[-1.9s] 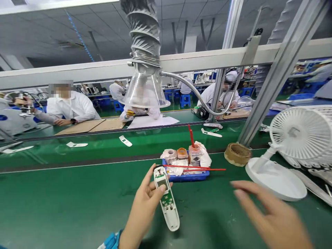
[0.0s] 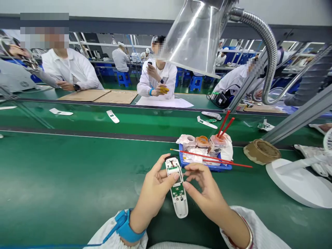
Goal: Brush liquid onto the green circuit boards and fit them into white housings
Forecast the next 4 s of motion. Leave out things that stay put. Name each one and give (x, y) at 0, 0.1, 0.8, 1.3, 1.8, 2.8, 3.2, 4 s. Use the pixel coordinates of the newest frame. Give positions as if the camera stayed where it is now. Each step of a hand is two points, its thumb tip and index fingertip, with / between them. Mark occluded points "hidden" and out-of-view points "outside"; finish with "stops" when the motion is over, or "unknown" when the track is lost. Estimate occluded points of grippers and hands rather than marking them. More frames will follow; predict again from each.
white housing with fitted circuit board and display: (176, 187) (177, 189) (182, 187) (182, 181) (183, 176) (183, 163) (155, 140) (157, 139)
left hand: (179, 172)/(170, 154) (179, 170)/(170, 154) (185, 168)/(176, 152) (184, 164)/(173, 147) (190, 161)/(188, 159) (191, 152)/(190, 145) (158, 128)/(157, 128) (159, 124)/(159, 122)
right hand: (187, 182)/(189, 171) (184, 181)/(180, 177) (178, 184)/(174, 183) (177, 182)/(173, 181) (179, 179)/(173, 178) (180, 167)/(175, 170) (184, 131)/(184, 126) (156, 141)/(158, 147)

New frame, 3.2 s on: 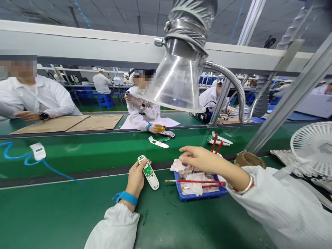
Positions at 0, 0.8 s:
right hand: (180, 161)/(178, 153) (150, 178)/(153, 185)

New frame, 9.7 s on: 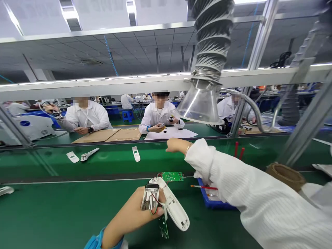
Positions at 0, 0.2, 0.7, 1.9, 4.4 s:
white housing with black tip and wired circuit board: (150, 199) (163, 226) (198, 242) (199, 237) (195, 240)
white housing with wired green circuit board: (173, 204) (192, 239) (215, 246) (213, 241) (208, 239)
thin red-handled brush: (213, 189) (213, 189) (213, 189) (231, 194) hidden
left hand: (164, 208)/(162, 204) (184, 246)/(179, 235) (205, 224)/(204, 217) (193, 211)/(200, 209) (185, 203)/(193, 201)
right hand: (160, 143)/(160, 141) (173, 178)/(178, 180) (216, 215)/(209, 205) (230, 189)/(232, 194) unknown

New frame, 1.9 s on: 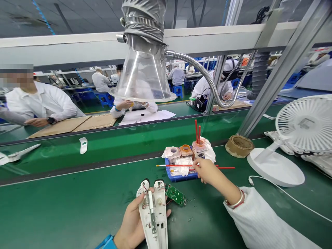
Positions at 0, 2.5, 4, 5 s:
white housing with black tip and wired circuit board: (147, 214) (138, 220) stops
white housing with wired green circuit board: (160, 214) (150, 217) (148, 217) (148, 216)
thin red-handled brush: (196, 166) hidden (228, 140) (228, 174)
left hand: (147, 192)/(153, 190) (136, 188)/(143, 186) (134, 189)/(139, 186) (133, 189)/(139, 186)

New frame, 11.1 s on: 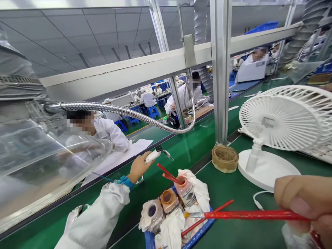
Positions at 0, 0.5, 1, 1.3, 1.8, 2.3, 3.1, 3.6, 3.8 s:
white housing with wired green circuit board: (153, 156) (92, 233) outside outside hidden outside hidden hidden outside
left hand: (153, 161)/(152, 153) (102, 218)/(107, 202) outside outside outside outside unknown

